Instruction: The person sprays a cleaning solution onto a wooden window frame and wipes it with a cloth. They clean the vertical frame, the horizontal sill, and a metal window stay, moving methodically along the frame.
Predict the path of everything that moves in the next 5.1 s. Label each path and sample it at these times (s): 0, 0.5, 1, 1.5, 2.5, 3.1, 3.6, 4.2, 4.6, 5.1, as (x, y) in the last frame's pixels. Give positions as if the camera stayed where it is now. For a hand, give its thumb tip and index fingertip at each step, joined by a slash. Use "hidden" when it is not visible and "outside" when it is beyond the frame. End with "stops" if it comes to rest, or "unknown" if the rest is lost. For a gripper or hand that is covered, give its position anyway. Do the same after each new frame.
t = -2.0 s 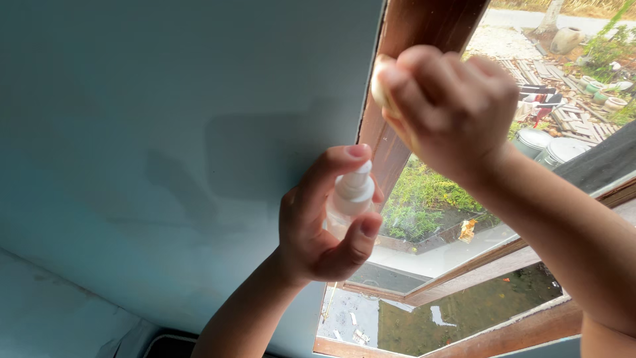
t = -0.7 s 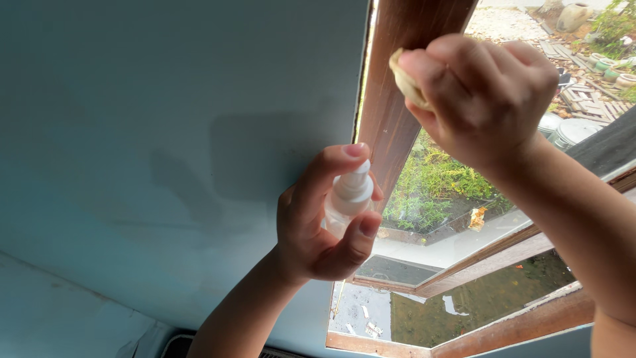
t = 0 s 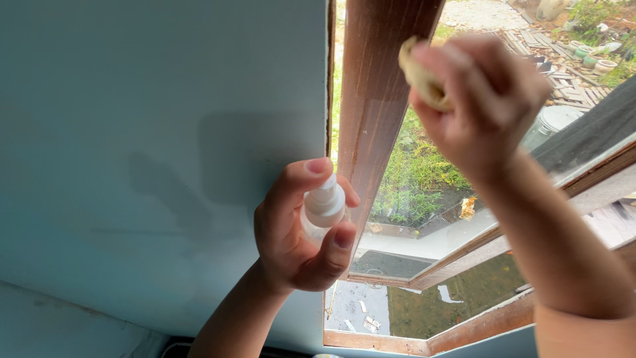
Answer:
small clear spray bottle with white pump: (323, 208) (329, 206) (326, 205) (327, 211) (426, 212) (403, 167) (357, 242) (349, 241) (347, 248) (339, 247)
pale yellow cloth: (421, 78) (461, 70) (441, 71) (423, 101) (458, 223) (476, 228) (411, 171) (394, 143) (425, 136) (433, 127)
left hand: (351, 231)/(326, 166) (356, 229)/(329, 166) (349, 229)/(320, 165) (352, 231)/(321, 165) (425, 209)/(430, 178) (414, 167)/(399, 133) (372, 249)/(352, 206) (373, 229)/(354, 213) (370, 233)/(350, 215) (366, 235)/(344, 215)
right hand: (423, 66)/(422, 60) (454, 61)/(449, 55) (443, 64)/(443, 56) (423, 85)/(424, 79) (445, 211)/(456, 202) (466, 217)/(475, 208) (405, 168)/(412, 160) (385, 135)/(388, 129) (412, 120)/(421, 113) (424, 113)/(430, 104)

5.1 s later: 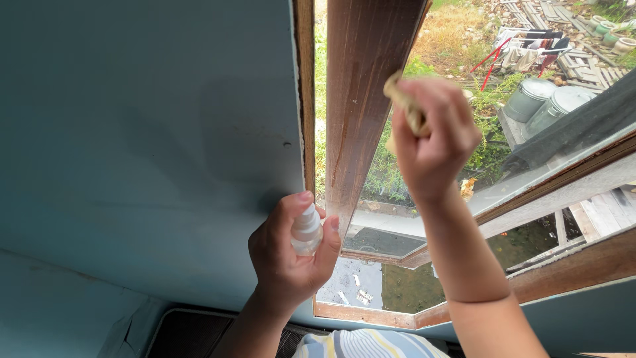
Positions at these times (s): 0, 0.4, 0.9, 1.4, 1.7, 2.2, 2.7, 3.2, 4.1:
pale yellow cloth: (407, 109) (398, 79) (373, 66) (355, 61) (333, 109) (335, 118) (330, 127) (338, 126) (403, 128)
right hand: (400, 94)/(404, 83) (398, 75)/(399, 64) (383, 64)/(377, 57) (367, 67)/(361, 57) (332, 108)/(335, 101) (332, 110)/(345, 113) (326, 130)/(334, 125) (336, 126)/(336, 116) (390, 118)/(392, 114)

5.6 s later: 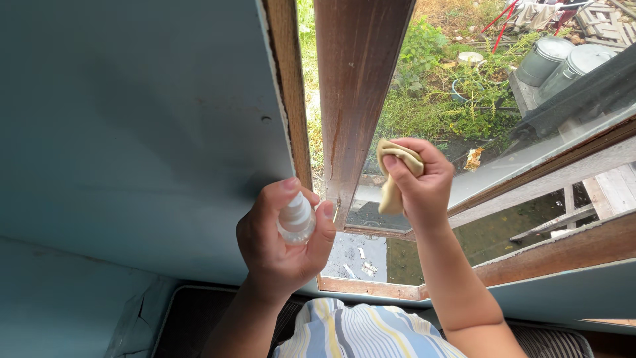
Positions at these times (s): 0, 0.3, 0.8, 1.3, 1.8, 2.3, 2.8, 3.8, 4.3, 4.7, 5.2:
small clear spray bottle with white pump: (295, 219) (296, 220) (291, 217) (291, 218) (295, 218) (298, 218) (293, 220) (299, 222) (345, 223) (340, 199) (322, 251)
pale yellow cloth: (396, 167) (377, 138) (358, 126) (350, 121) (335, 111) (333, 122) (331, 140) (359, 173) (408, 222) (408, 232) (383, 183)
left hand: (330, 205)/(297, 184) (331, 206)/(299, 184) (325, 203)/(293, 181) (325, 203)/(293, 182) (326, 204)/(297, 183) (329, 204)/(302, 181) (327, 204)/(295, 184) (329, 217)/(300, 190) (361, 223)/(346, 206) (354, 194)/(336, 178) (342, 251)/(318, 222)
right hand: (389, 155)/(394, 143) (367, 129)/(373, 125) (351, 122)/(356, 117) (340, 117)/(344, 111) (327, 112)/(329, 99) (328, 127)/(330, 115) (327, 144)/(331, 136) (352, 178)/(355, 164) (393, 218)/(400, 208) (393, 231)/(398, 220) (371, 179)/(374, 171)

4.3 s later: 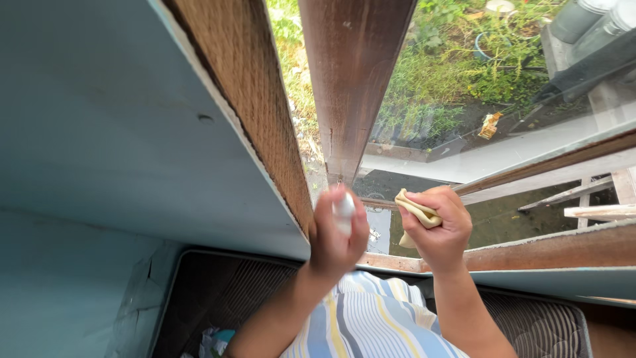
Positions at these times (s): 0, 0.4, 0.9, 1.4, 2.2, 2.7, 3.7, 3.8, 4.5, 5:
small clear spray bottle with white pump: (343, 212) (339, 182) (313, 245) (324, 237) (317, 244) stops
pale yellow cloth: (416, 212) (416, 221) (390, 168) (362, 149) (387, 121) (399, 113) (421, 102) (428, 62) (380, 124) (372, 135)
left hand: (361, 212)/(344, 193) (355, 176)/(335, 158) (337, 244)/(310, 212) (346, 240)/(341, 213) (338, 247)/(336, 223) (337, 247)/(334, 223) (335, 244)/(331, 222) (334, 244)/(330, 222) (335, 247)/(332, 223) (334, 251)/(328, 225)
right hand: (400, 205)/(409, 196) (398, 218)/(405, 208) (376, 160)/(380, 153) (355, 147)/(353, 137) (379, 112)/(384, 106) (391, 106)/(402, 95) (410, 77)/(418, 65) (418, 53)/(432, 41) (371, 115)/(375, 111) (363, 127)/(367, 121)

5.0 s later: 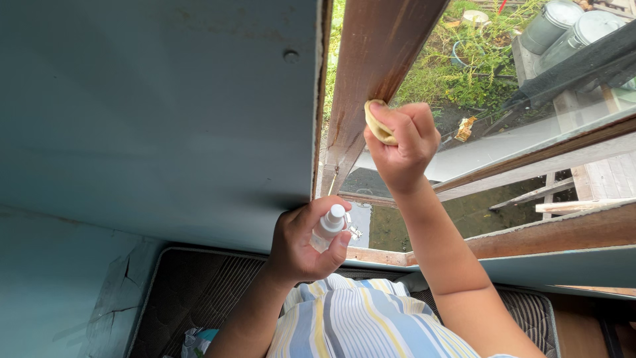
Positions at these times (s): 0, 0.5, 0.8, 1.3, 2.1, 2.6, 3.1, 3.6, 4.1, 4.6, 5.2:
small clear spray bottle with white pump: (328, 228) (327, 228) (323, 229) (324, 228) (326, 232) (327, 231) (331, 230) (319, 232) (327, 223) (330, 216) (337, 206)
pale yellow cloth: (379, 124) (346, 114) (338, 136) (339, 143) (367, 138) (367, 142) (386, 136) (372, 150) (361, 155) (361, 151) (347, 147)
left hand: (347, 232)/(342, 207) (346, 233)/(344, 209) (343, 233)/(341, 208) (344, 234)/(342, 209) (346, 237)/(345, 213) (346, 235)/(346, 213) (349, 224)/(339, 203) (338, 226)/(328, 206) (346, 222)/(338, 201) (348, 218)/(340, 195) (354, 209)/(344, 184)
right hand: (369, 118)/(376, 111) (341, 112)/(343, 105) (332, 133)/(330, 122) (333, 140)/(332, 131) (362, 134)/(364, 127) (362, 139)/(365, 131) (377, 134)/(384, 126) (364, 148)/(368, 140) (353, 156)/(356, 147) (354, 148)/(355, 139) (342, 149)/(342, 135)

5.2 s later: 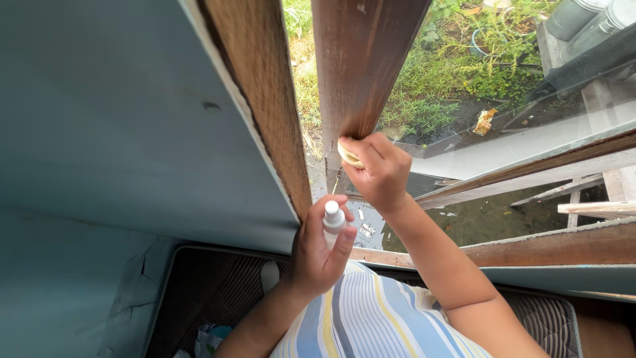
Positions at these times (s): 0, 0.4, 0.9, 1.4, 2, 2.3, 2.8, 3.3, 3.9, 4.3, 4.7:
small clear spray bottle with white pump: (333, 223) (319, 245) (317, 253) (318, 256) (314, 252) (313, 253) (313, 252) (313, 249) (345, 229) (352, 219) (349, 218)
pale yellow cloth: (349, 154) (342, 158) (335, 160) (341, 159) (341, 161) (333, 160) (340, 164) (368, 162) (403, 198) (389, 236) (385, 227)
left hand: (352, 228)/(342, 199) (338, 247)/(335, 222) (334, 259)/(337, 233) (335, 263)/(338, 237) (331, 257)/(331, 230) (331, 258)/(330, 232) (331, 256)/(330, 230) (332, 251)/(327, 223) (366, 233)/(357, 212) (378, 227)/(369, 207) (376, 223)/(365, 206)
right hand: (344, 155)/(343, 142) (338, 156)/(334, 145) (331, 156)/(330, 150) (338, 157)/(335, 147) (338, 160)/(336, 152) (332, 161)/(332, 152) (338, 160)/(336, 157) (363, 156)/(364, 151) (411, 181)/(407, 172) (394, 219)/(382, 206) (395, 234)/(388, 215)

